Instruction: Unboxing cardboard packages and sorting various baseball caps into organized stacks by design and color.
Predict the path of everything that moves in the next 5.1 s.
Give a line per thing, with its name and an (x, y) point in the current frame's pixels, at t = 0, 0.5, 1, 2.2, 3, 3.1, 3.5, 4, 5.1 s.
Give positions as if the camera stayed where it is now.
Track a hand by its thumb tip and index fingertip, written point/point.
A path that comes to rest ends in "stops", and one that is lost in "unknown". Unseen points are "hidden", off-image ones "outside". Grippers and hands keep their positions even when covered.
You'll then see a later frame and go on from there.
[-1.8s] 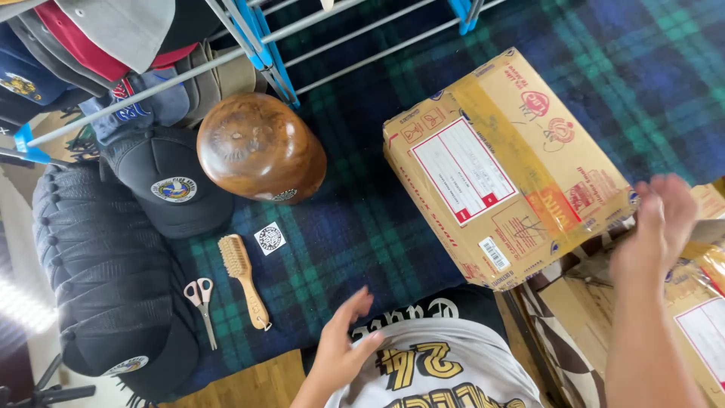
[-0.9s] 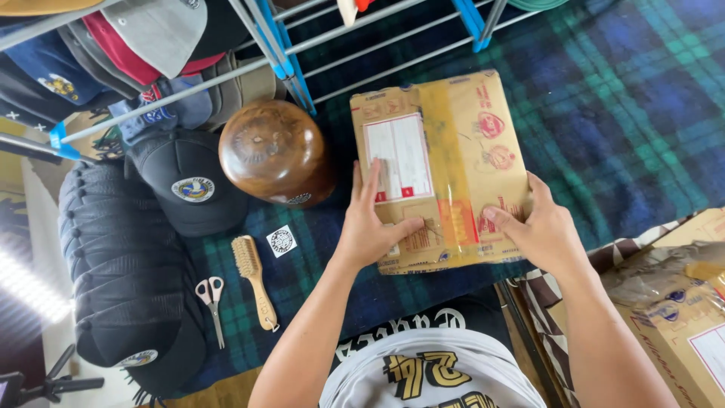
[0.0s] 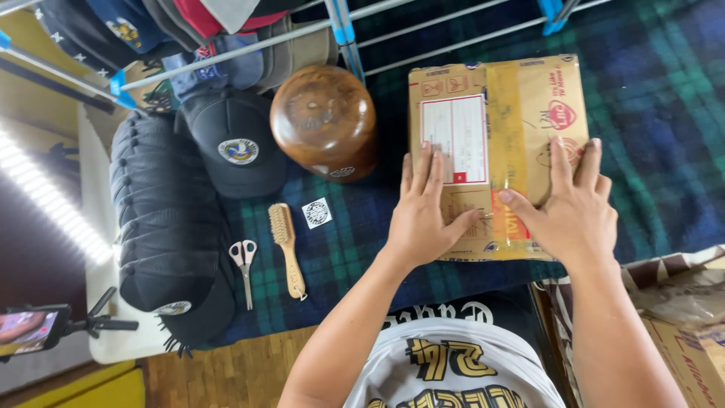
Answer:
cardboard shipping box: (498, 159) (486, 159) (486, 159) (486, 164) (499, 159) (492, 157) (473, 169) (472, 161) (472, 170)
pink-handled scissors: (245, 269) (245, 269) (237, 267) (539, 206) (575, 266) (580, 257) (629, 207) (599, 239) (592, 234)
left hand: (476, 211)/(436, 153) (275, 263)/(268, 248) (247, 284)/(241, 277) (497, 250)/(501, 168) (544, 148)/(518, 79) (531, 144)/(494, 86) (475, 177)/(445, 137) (584, 152)/(580, 102) (602, 191)/(617, 147)
right hand: (505, 191)/(560, 140) (501, 188)/(542, 142) (501, 191)/(555, 143) (552, 215)/(551, 207) (569, 294)/(568, 253) (578, 281)/(580, 239) (654, 231)/(643, 193) (637, 262)/(613, 236) (647, 255)/(605, 236)

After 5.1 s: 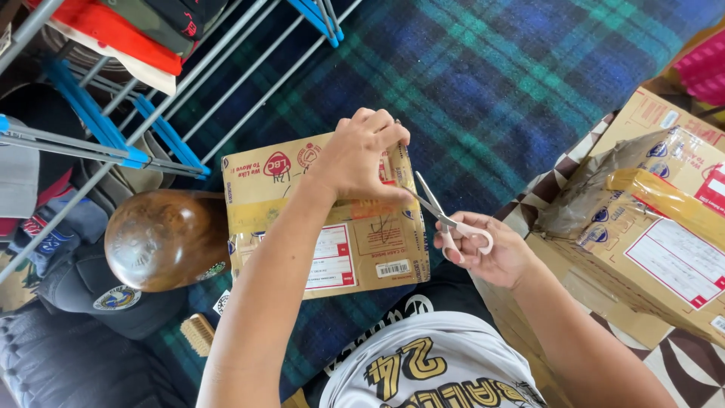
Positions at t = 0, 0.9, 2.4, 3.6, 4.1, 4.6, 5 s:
cardboard shipping box: (326, 213) (328, 216) (323, 214) (348, 166) (346, 174) stops
pink-handled scissors: (446, 220) (448, 207) (444, 177) (465, 239) (476, 228) (459, 207) (455, 197)
left hand: (412, 198)/(407, 149) (410, 219)/(412, 157) (397, 198)/(405, 178) (260, 176)/(244, 187) (426, 268)/(414, 166) (422, 248)/(401, 158) (425, 242)/(396, 157)
right hand: (480, 232)/(447, 226) (456, 240)/(442, 204) (462, 199)/(454, 175) (461, 268)/(469, 235) (470, 254)/(482, 220) (460, 231)/(466, 197) (458, 228)/(462, 195)

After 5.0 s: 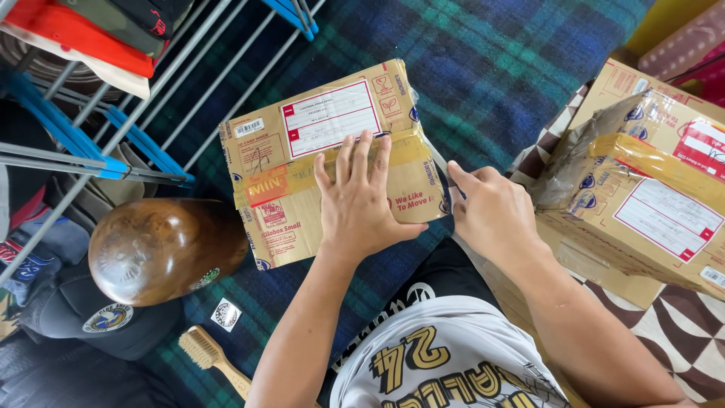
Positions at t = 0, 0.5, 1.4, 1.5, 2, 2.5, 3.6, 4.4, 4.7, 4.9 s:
cardboard shipping box: (332, 163) (328, 167) (327, 163) (331, 165) (333, 186) (346, 207) (329, 217) (294, 223) (289, 227) (286, 229)
pink-handled scissors: (446, 172) (443, 151) (455, 165) (458, 158) (416, 138) (323, 100) (310, 148) (306, 141) stops
left hand: (420, 222)/(385, 138) (418, 215)/(375, 138) (394, 127)/(368, 79) (379, 116)/(350, 79) (294, 121)/(277, 79) (298, 149)/(257, 141) (252, 137)/(249, 161) (315, 254)/(300, 215) (350, 309)/(310, 243) (345, 319)/(309, 234)
right hand: (453, 203)/(453, 170) (453, 170)/(443, 146) (465, 208)/(456, 169) (458, 208)/(462, 155) (425, 130)/(423, 164) (328, 108)/(347, 107) (305, 151)/(331, 146) (304, 130)/(327, 137) (301, 125)/(325, 134) (299, 123)/(323, 134)

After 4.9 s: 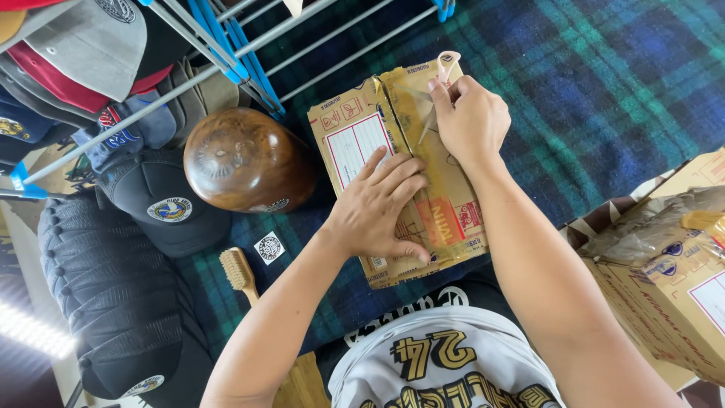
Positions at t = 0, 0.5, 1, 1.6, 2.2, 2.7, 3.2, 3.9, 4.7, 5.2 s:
cardboard shipping box: (402, 172) (417, 159) (413, 173) (415, 169) (408, 164) (397, 179) (404, 185) (443, 168) (423, 179) (436, 177)
pink-handled scissors: (436, 102) (549, 113) (503, 148) (503, 148) (503, 148) (503, 148) (503, 148) hidden hidden hidden
left hand: (431, 271)/(420, 186) (437, 287)/(431, 217) (434, 250)/(424, 181) (437, 260)/(421, 207) (430, 252)/(409, 241) (317, 312)/(306, 268) (301, 295)/(247, 262) (312, 91)/(284, 65) (392, 280)/(358, 235) (313, 271)/(308, 244)
right hand: (435, 87)/(449, 105) (549, 126)/(558, 127) (440, 180)/(424, 148) (418, 172)/(407, 144) (438, 232)/(425, 189) (527, 205)/(501, 159) (495, 221)/(491, 212) (449, 297)/(476, 255) (543, 179)/(541, 130) (660, 131)/(656, 94)

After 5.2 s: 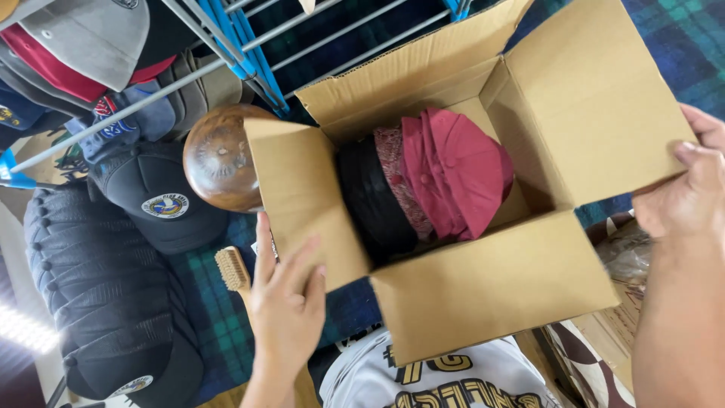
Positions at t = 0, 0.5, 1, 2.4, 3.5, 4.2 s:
cardboard shipping box: (447, 181) (427, 180) stops
stack of maroon and black caps: (424, 181) (424, 181) (416, 174) (421, 174) (433, 158) (386, 140)
left hand: (320, 271)/(317, 244) (285, 230)/(283, 214) (389, 230)/(359, 184) (389, 163)/(333, 164) (388, 172)/(393, 177) (405, 282)/(395, 190)
right hand: (683, 150)/(681, 111) (596, 208)/(619, 180) (492, 171)/(500, 145) (492, 140)/(482, 140) (499, 128)/(494, 124) (506, 163)/(490, 137)

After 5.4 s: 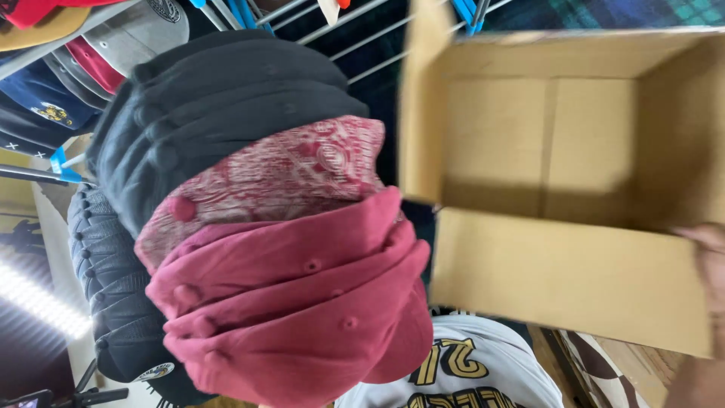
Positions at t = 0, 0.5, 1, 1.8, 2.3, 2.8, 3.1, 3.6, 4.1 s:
cardboard shipping box: hidden hidden (622, 158) (602, 150) (599, 133) (599, 135) (601, 143) (600, 133) (608, 129)
stack of maroon and black caps: (266, 221) (397, 161) (397, 135) stops
left hand: (344, 220)/(348, 202) (344, 199)/(350, 191) (400, 206)/(359, 167) (485, 265)/(487, 199) (500, 257)/(486, 185) (543, 206)/(520, 141) (523, 202)/(492, 164) (514, 202)/(522, 143) (496, 172)/(501, 167)

